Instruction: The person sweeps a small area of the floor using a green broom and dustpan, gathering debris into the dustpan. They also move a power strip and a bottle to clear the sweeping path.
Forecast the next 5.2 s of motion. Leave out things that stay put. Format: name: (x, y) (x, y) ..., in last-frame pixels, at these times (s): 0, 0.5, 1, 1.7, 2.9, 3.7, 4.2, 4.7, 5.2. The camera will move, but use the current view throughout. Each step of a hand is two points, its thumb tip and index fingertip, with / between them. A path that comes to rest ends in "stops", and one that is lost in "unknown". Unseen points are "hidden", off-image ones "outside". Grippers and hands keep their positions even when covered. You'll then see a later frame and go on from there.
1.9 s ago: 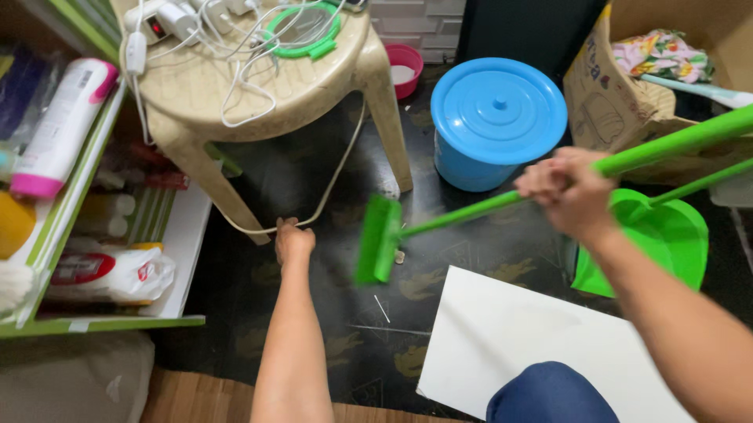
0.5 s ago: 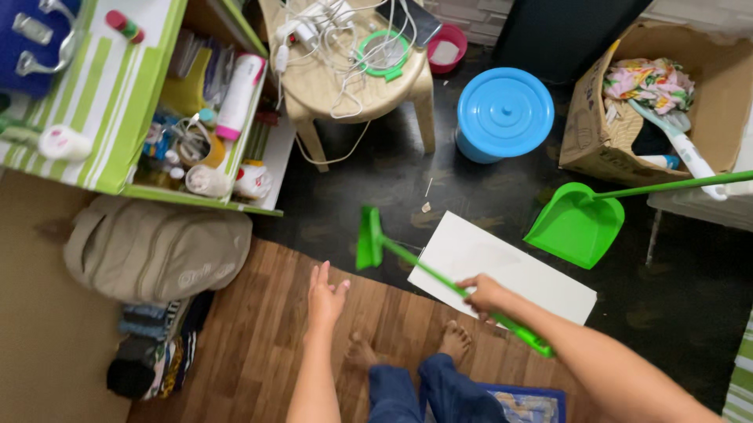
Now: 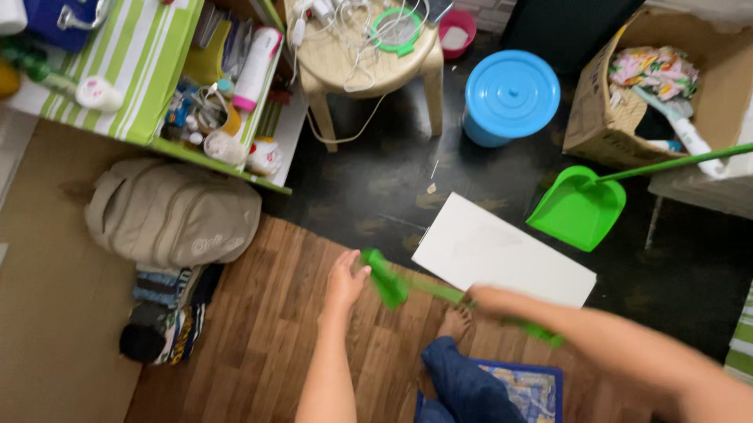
green broom: (441, 290) (473, 326) (505, 341) (554, 312) outside (730, 270) (534, 225) (484, 179) (465, 198)
green long-handled dustpan: (581, 203) (581, 203) (581, 203) (581, 203) (605, 222) (495, 231) (388, 254) (370, 250) (369, 243)
left hand: (367, 270)/(356, 252) (377, 325)/(368, 305) (399, 330)/(392, 310) (484, 310)/(476, 289) outside (450, 209)/(445, 214) (312, 279)/(309, 280) (306, 259)/(302, 263) (322, 247)/(318, 250)
right hand: (483, 309)/(462, 298) (516, 346)/(498, 338) (548, 361)/(532, 352) (590, 353)/(581, 348) outside outside (575, 262)/(568, 237) (511, 217)/(508, 207) (489, 239)/(488, 235)

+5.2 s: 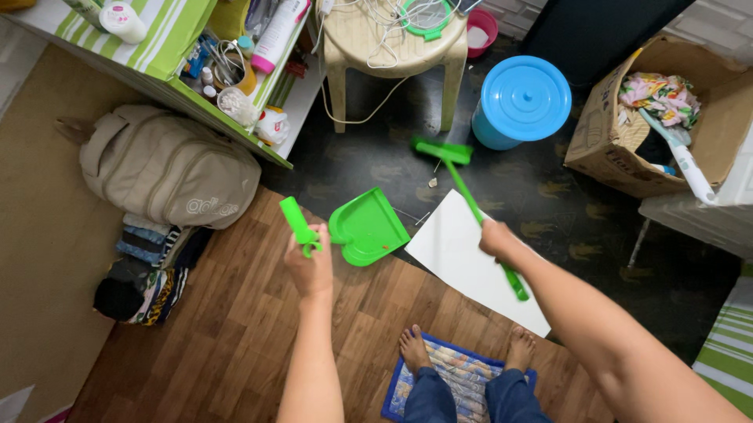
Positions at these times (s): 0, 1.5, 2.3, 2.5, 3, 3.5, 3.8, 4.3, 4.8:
green broom: (467, 197) (440, 260) (453, 266) (475, 245) (486, 242) (498, 258) (520, 259) (471, 309) (441, 295)
green long-handled dustpan: (364, 230) (369, 241) (376, 238) (376, 239) (380, 240) (380, 241) (392, 239) (376, 185) (363, 177)
left hand: (322, 227)/(318, 229) (353, 235)/(350, 233) (354, 239)/(353, 238) (354, 241)/(351, 241) (353, 239)/(349, 238) (335, 244)/(333, 247) (319, 238)/(316, 245) (285, 242)/(285, 247) (250, 269)/(250, 266)
right hand: (485, 241)/(484, 237) (465, 286)/(464, 271) (476, 294)/(473, 281) (502, 285)/(499, 270) (504, 287)/(503, 271) (521, 299)/(519, 279) (537, 292)/(533, 282) (502, 334)/(492, 323) (471, 320)/(467, 315)

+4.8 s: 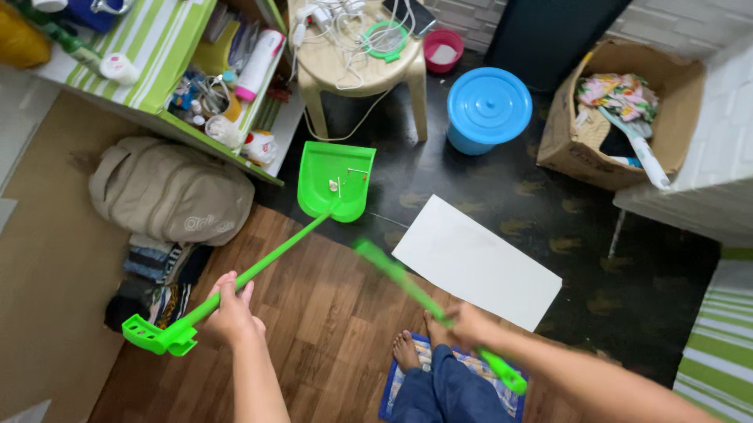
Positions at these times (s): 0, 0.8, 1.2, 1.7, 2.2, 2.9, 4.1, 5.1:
green broom: (421, 297) (416, 268) (480, 238) (497, 243) (497, 268) (531, 307) (561, 375) (523, 390)
green long-handled dustpan: (335, 188) (307, 199) (319, 199) (339, 188) (366, 183) (399, 204) (428, 229) (468, 240)
left hand: (230, 280)/(230, 277) (212, 304)/(214, 299) (226, 298)/(228, 294) (237, 275)/(248, 276) (250, 254)/(270, 263) (270, 268)/(295, 273) (286, 272)/(310, 280) (326, 311)/(350, 313)
right hand: (451, 320)/(448, 315) (443, 288)/(438, 279) (506, 254)/(500, 256) (523, 261)/(517, 260) (530, 291)/(524, 290) (551, 336)/(544, 330) (568, 410)/(563, 397) outside/(541, 414)

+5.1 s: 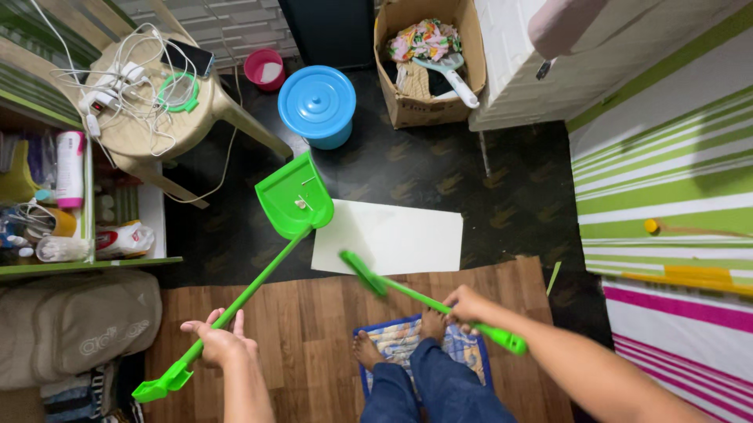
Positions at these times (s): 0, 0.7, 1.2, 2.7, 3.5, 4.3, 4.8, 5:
green broom: (424, 298) (486, 268) (539, 263) (528, 329) (593, 358) (672, 330) (716, 333) (734, 323)
green long-handled dustpan: (298, 201) (319, 195) (347, 196) (446, 203) (500, 222) (516, 264) (546, 289) (547, 291)
left hand: (179, 326)/(218, 317) (217, 299)/(251, 291) (248, 246)/(267, 251) (376, 186)/(379, 200) (463, 219)/(457, 231) (547, 259)/(534, 260) (639, 304)/(627, 304) (643, 324)/(637, 314)
right hand: (453, 316)/(446, 310) (509, 286)/(501, 278) (556, 313)/(555, 291) (517, 344)/(526, 334) (590, 407)/(594, 389) (664, 376)/(667, 359) (731, 382)/(723, 361) outside/(745, 355)

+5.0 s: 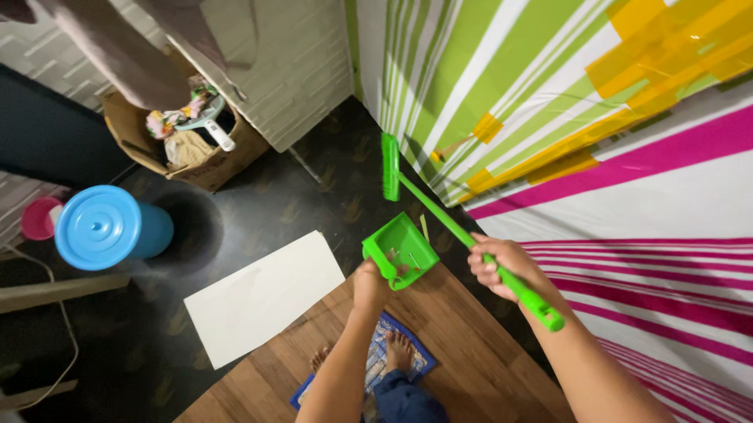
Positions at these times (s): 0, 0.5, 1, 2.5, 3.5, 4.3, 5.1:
green broom: (447, 221) (373, 191) (289, 287) (249, 353) (186, 330) (170, 356) outside
green long-handled dustpan: (400, 253) (383, 235) stops
left hand: (400, 264)/(395, 258) (351, 272)/(347, 244) (236, 346)/(232, 331) outside outside outside outside
right hand: (476, 249)/(470, 238) (410, 191)/(420, 198) (306, 313)/(306, 314) (268, 359)/(267, 352) (213, 344)/(218, 337) (204, 371)/(202, 355) outside

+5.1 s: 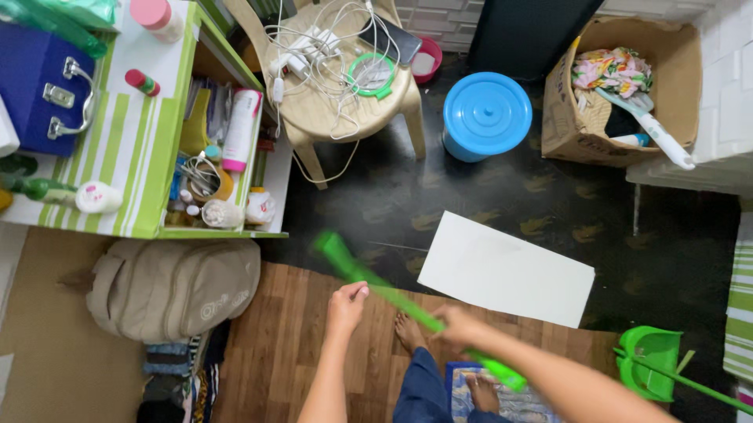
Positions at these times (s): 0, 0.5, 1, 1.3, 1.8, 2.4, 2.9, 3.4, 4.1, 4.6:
green broom: (406, 305) (401, 199) (492, 234) (441, 250) (467, 244) (451, 196) (460, 173) (473, 185) (403, 163) (411, 151)
cream power strip cord: (348, 162) (348, 162) (348, 162) (348, 162) (348, 162) (348, 162) (348, 162) (369, 158) (345, 156) (336, 162)
left hand: (365, 290)/(363, 283) (344, 281)/(343, 276) (364, 284)/(364, 279) (402, 268)/(400, 261) (426, 253)/(422, 246) (399, 191)/(395, 182) (360, 182)/(355, 182) (361, 160)/(357, 154) (347, 156)/(353, 152) (340, 161)/(345, 155)
right hand: (434, 333)/(432, 313) (429, 215)/(425, 215) (516, 258)/(515, 259) (475, 270)/(467, 264) (501, 274)/(504, 276) (477, 220)/(481, 216) (482, 200)/(488, 195) (515, 213)/(511, 196) (409, 174)/(405, 160) (396, 154)/(399, 137)

